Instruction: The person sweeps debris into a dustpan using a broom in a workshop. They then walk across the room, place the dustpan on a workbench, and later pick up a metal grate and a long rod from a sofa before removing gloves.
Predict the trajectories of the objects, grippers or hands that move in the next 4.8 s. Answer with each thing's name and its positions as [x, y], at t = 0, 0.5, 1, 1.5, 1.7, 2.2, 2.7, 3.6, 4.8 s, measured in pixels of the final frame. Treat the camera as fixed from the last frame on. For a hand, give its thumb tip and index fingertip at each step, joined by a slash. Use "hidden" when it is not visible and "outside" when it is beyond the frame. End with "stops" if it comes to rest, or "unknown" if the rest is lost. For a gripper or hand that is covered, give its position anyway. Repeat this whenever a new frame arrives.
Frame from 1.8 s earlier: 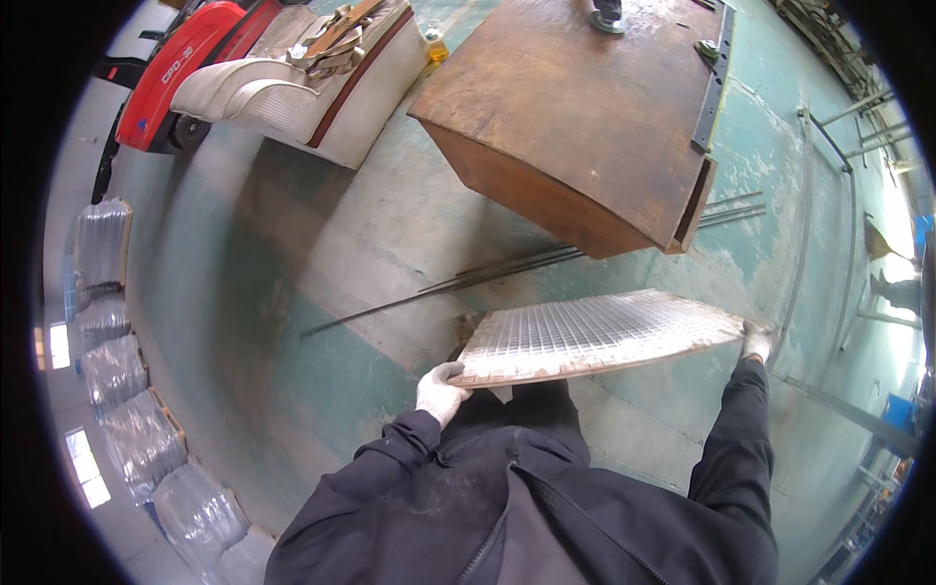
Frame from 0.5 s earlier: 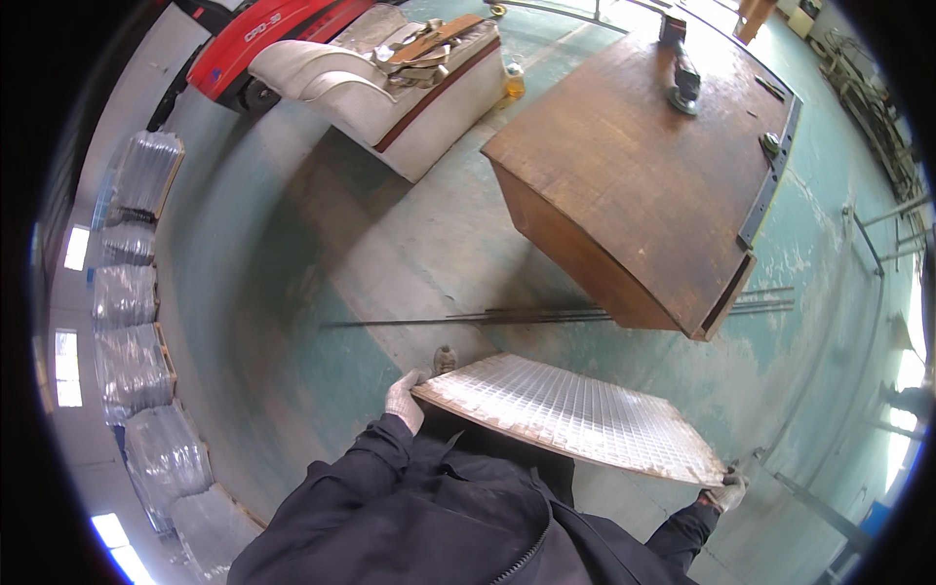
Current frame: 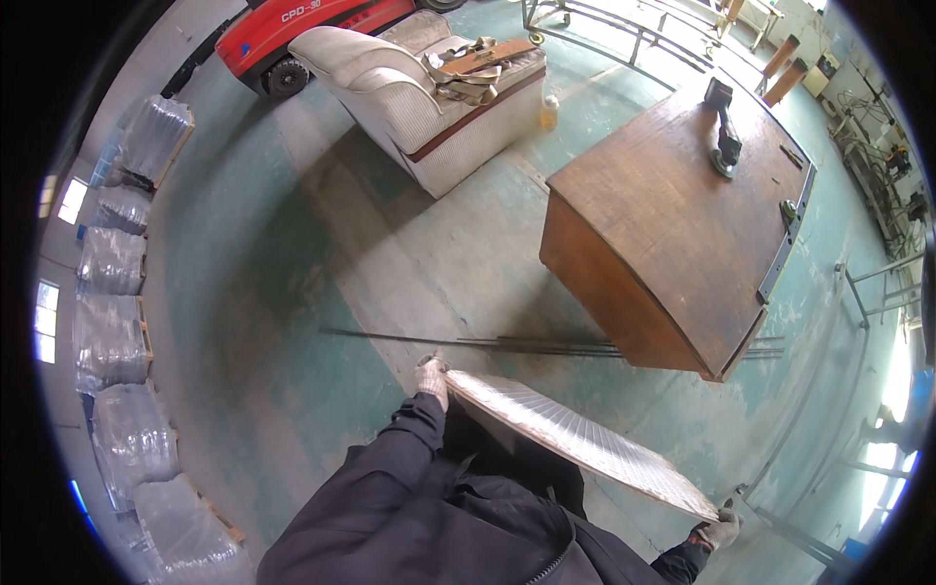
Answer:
metal grate panel: [573, 439] [510, 409] [353, 291] [306, 197] [297, 173] [298, 134] [321, 126] [344, 121] [341, 112]
left hand: [437, 350]/[440, 359] [389, 297]/[392, 304] [253, 210]/[255, 213] [237, 165]/[235, 168] [243, 144]/[241, 148] [266, 96]/[263, 100] [293, 92]/[291, 95] [311, 89]/[316, 88] [314, 74]/[316, 72]
right hand: [725, 514]/[728, 519] [714, 526]/[710, 532] [620, 428]/[611, 437] [498, 259]/[497, 261] [458, 224]/[454, 226] [383, 198]/[378, 198] [384, 178]/[383, 181] [414, 162]/[417, 165] [373, 120]/[391, 121]

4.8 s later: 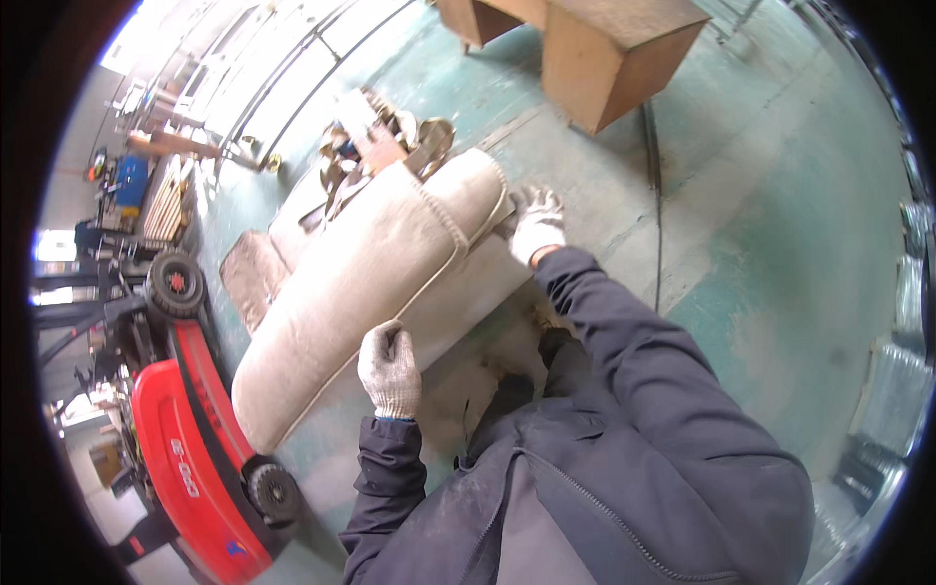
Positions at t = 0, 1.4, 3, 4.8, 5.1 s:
metal grate panel: [456, 304] hidden hidden [627, 152] [627, 152]
left hand: [400, 330]/[397, 325] [687, 114]/[685, 122] outside/[680, 2] outside outside
right hand: [503, 229]/[518, 195] [695, 124]/[698, 107] [685, 1]/outside [680, 10]/[681, 13] [683, 2]/[678, 1]

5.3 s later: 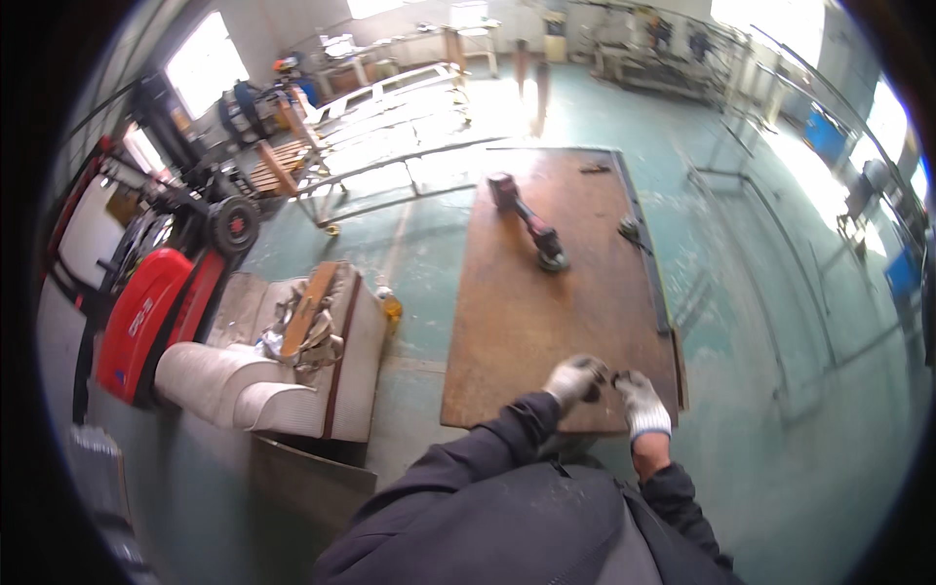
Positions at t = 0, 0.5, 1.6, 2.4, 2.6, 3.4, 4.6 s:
pair of work gloves: hidden hidden hidden hidden hidden [563, 393] [551, 377]
left hand: [598, 363]/[602, 368] [608, 355]/[633, 363] [638, 384]/[651, 381] [657, 398]/[663, 398] [654, 393]/[662, 392] [577, 373]/[593, 370] [575, 357]/[575, 364]
right hand: [624, 395]/[616, 380] [644, 382]/[639, 379] [642, 381]/[632, 375] [683, 372]/[676, 366] [687, 373]/[684, 369] [611, 390]/[603, 380] [588, 401]/[587, 371]

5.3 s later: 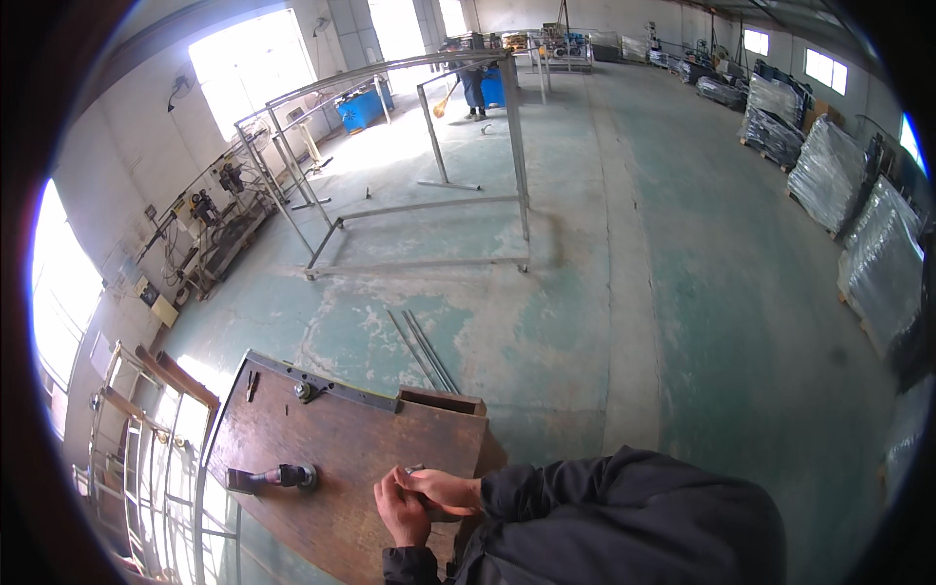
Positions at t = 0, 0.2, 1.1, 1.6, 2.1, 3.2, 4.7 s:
pair of work gloves: [424, 494] [383, 465] [370, 493] stops
black device with strap: hidden hidden hidden hidden hidden [595, 278] [569, 133]
left hand: [403, 482]/[395, 472] [366, 478]/[358, 470] [519, 471]/[516, 467] [554, 383]/[552, 384] [547, 289]/[546, 291] [606, 277]/[587, 286] [566, 304]/[556, 311]
right hand: [393, 472]/[386, 496] [382, 495]/[376, 490] [632, 387]/[628, 381] [695, 285]/[693, 278] [650, 130]/[644, 119] [597, 263]/[592, 272] [561, 118]/[556, 129]

